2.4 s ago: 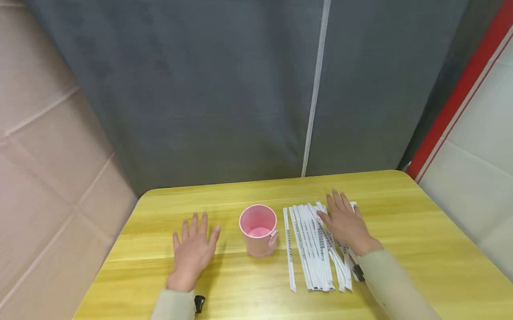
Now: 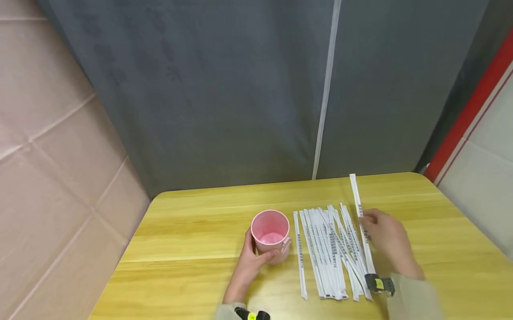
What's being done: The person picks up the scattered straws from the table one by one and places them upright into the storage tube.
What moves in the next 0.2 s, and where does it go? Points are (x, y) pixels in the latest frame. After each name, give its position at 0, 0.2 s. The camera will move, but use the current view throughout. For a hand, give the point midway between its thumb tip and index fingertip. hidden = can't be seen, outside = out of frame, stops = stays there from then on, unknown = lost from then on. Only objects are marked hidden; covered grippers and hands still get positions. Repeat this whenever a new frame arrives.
white paper-wrapped straw: (362, 222) (351, 207)
right hand: (363, 217) (356, 205)

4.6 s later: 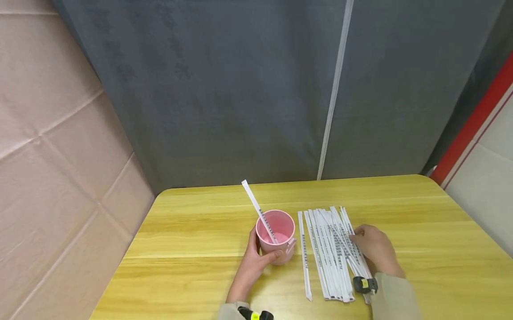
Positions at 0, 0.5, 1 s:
white paper-wrapped straw: (358, 246) (360, 240) (352, 218)
right hand: (356, 238) (361, 228) (354, 207)

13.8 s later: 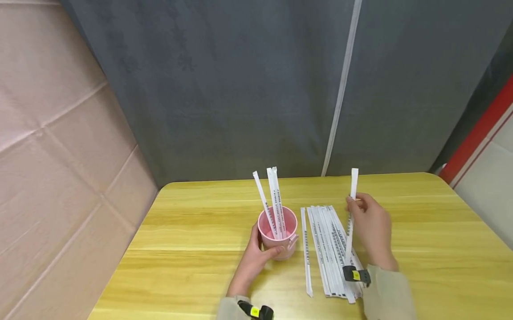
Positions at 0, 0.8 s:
white paper-wrapped straw: (351, 217) (340, 198)
right hand: (351, 198) (345, 187)

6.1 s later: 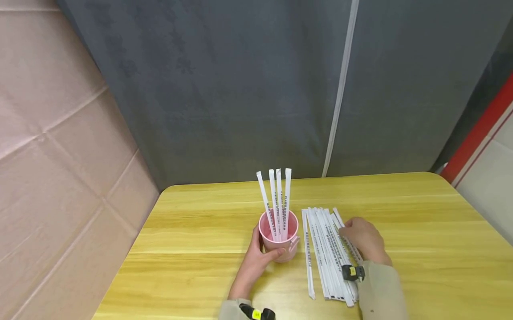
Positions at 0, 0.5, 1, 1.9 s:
white paper-wrapped straw: hidden (354, 230) (351, 200) (314, 196)

